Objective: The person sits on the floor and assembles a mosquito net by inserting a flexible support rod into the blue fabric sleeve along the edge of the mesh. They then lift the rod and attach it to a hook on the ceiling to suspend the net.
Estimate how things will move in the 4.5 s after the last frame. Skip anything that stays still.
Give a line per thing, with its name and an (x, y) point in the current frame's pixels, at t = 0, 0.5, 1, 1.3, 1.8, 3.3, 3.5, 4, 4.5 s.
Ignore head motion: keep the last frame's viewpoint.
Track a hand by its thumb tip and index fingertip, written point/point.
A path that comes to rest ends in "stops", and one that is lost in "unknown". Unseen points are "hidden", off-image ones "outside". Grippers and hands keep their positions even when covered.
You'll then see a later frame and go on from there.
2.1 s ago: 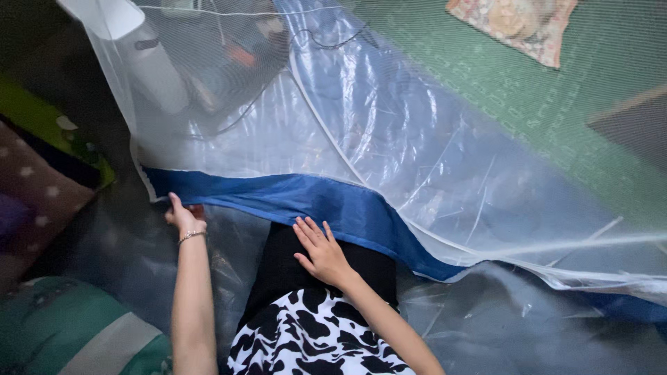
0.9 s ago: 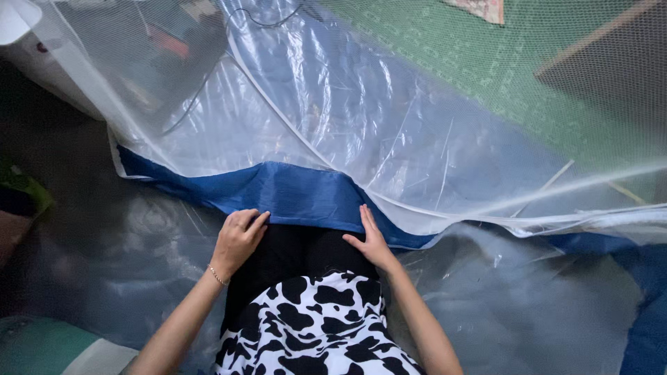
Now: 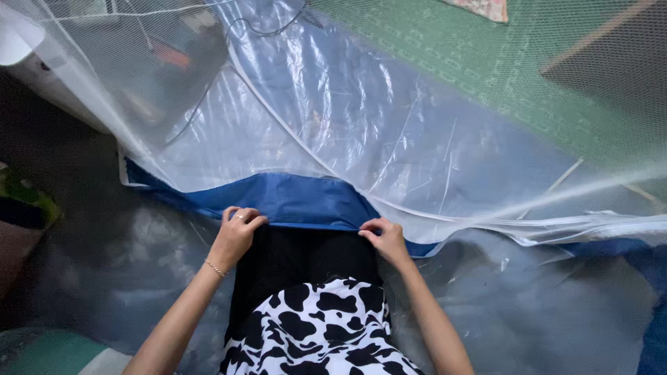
white mesh mosquito net flap with blue hem: (302, 202) (305, 201) (304, 200) (304, 197) (304, 197) (312, 176) (316, 178) stops
left hand: (251, 225)/(264, 220) (249, 220)/(255, 216) (255, 222)/(261, 213) (246, 216)/(257, 211) (249, 210)/(250, 207) (228, 170)/(227, 172) (225, 167)/(227, 169) (230, 162)/(223, 163) (227, 166)/(226, 164)
right hand: (364, 233)/(365, 228) (368, 231)/(373, 227) (358, 231)/(355, 221) (367, 227)/(360, 221) (357, 221)/(358, 217) (393, 175)/(408, 178) (403, 186)/(415, 191) (413, 182)/(413, 187) (418, 191)/(416, 193)

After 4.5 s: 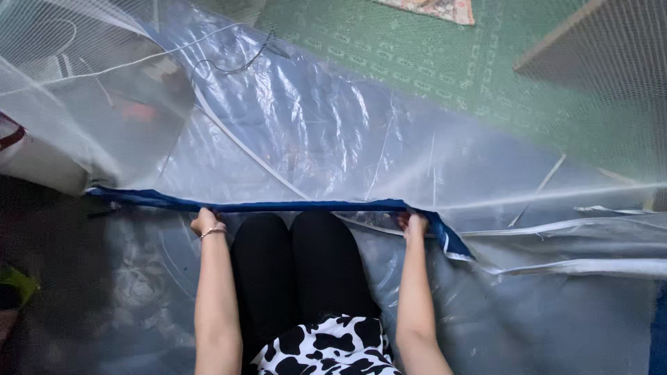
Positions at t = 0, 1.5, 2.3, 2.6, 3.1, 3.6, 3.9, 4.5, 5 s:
left hand: (205, 206)/(204, 203) (206, 196)/(205, 198) (204, 195)/(203, 189) (202, 187)/(198, 187) (195, 200)/(190, 201) (199, 187)/(197, 187) (188, 190)/(183, 194) (188, 197)/(185, 195) (175, 197)/(169, 196)
right hand: (406, 201)/(405, 203) (423, 205)/(427, 206) (429, 209)/(423, 205) (426, 207)/(432, 210) (428, 213)/(430, 208) (436, 210)/(436, 209) (435, 208)/(441, 215) (450, 206)/(446, 203) (460, 221)/(456, 222)

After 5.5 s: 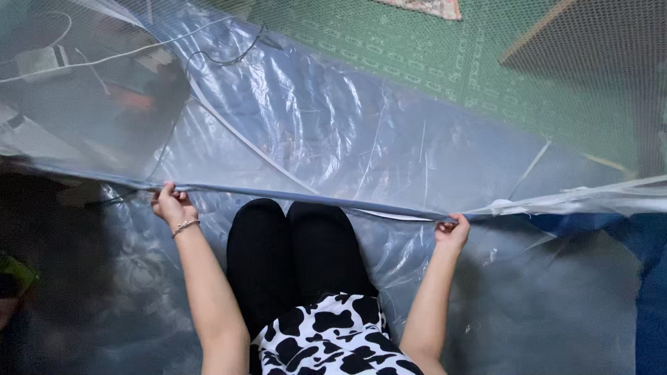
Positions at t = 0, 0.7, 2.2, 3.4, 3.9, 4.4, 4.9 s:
white mesh mosquito net flap with blue hem: (311, 198) (311, 194) (327, 183) (320, 178) (326, 184) (320, 164) (327, 177)
left hand: (170, 182)/(162, 185) (163, 179)/(160, 186) (168, 149)/(164, 151) (134, 148)/(119, 138) (133, 135)/(129, 138) (113, 126)/(112, 121) (121, 118)/(122, 121)
right hand: (455, 210)/(458, 216) (463, 211)/(464, 215) (498, 217)/(500, 223) (525, 223)/(525, 219) (528, 224)/(528, 224) (524, 225)/(539, 214) (542, 222)/(550, 212)

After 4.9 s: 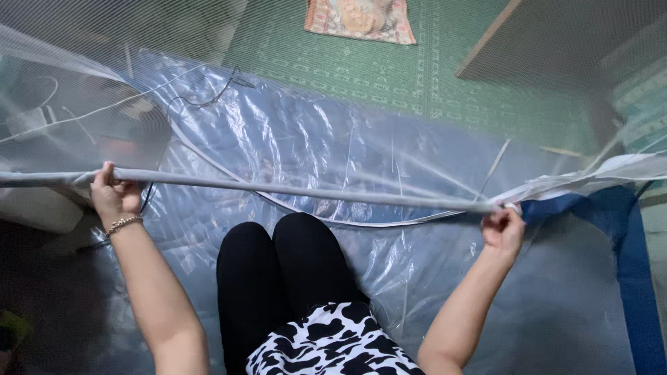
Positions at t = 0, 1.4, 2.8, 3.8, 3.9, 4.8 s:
white mesh mosquito net flap with blue hem: (302, 192) (303, 170) (308, 154) (321, 147) (323, 148) (328, 153)
left hand: (104, 163)/(104, 165) (82, 131)/(78, 134) (57, 114)/(51, 104) (35, 99)/(28, 101) (40, 101)/(32, 102) (25, 105)/outside
right hand: (504, 206)/(510, 195) (523, 201)/(527, 202) (546, 190)/(552, 187) (591, 182)/(604, 179) (598, 185)/(614, 184) (621, 189)/(631, 191)

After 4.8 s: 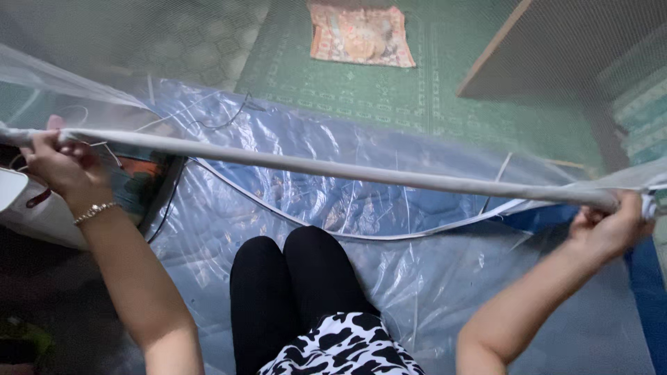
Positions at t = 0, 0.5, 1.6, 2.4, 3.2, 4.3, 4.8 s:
white mesh mosquito net flap with blue hem: (333, 169) (313, 135) (253, 118) (299, 133) (315, 134) (307, 104) (314, 96)
left hand: (55, 133)/(27, 124) (44, 118)/(28, 110) (120, 137)/(110, 115) (160, 123)/(150, 108) (132, 107)/(127, 106) (88, 82)/(67, 68) (67, 60)/(58, 55)
right hand: (625, 194)/(634, 196) (333, 198)/(336, 154) (219, 110)/(215, 107) (419, 145)/(428, 150) (471, 151)/(478, 164) (533, 140)/(531, 136) (547, 124)/(545, 129)

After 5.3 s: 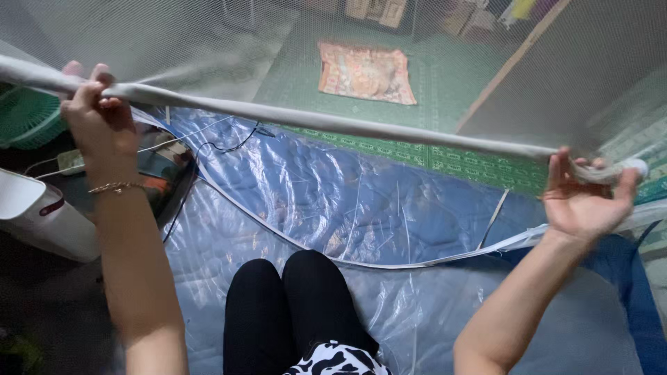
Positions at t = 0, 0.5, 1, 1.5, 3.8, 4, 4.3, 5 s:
white mesh mosquito net flap with blue hem: (333, 123) (340, 139) (340, 96) (345, 103) (375, 29) (382, 7) (375, 22) outside
left hand: (100, 79)/(77, 64) (87, 77)/(81, 79) (59, 51)/(59, 51) (54, 54)/(61, 60) outside outside outside outside
right hand: (629, 173)/(598, 171) (621, 173)/(615, 163) (646, 159)/(655, 147) outside unknown

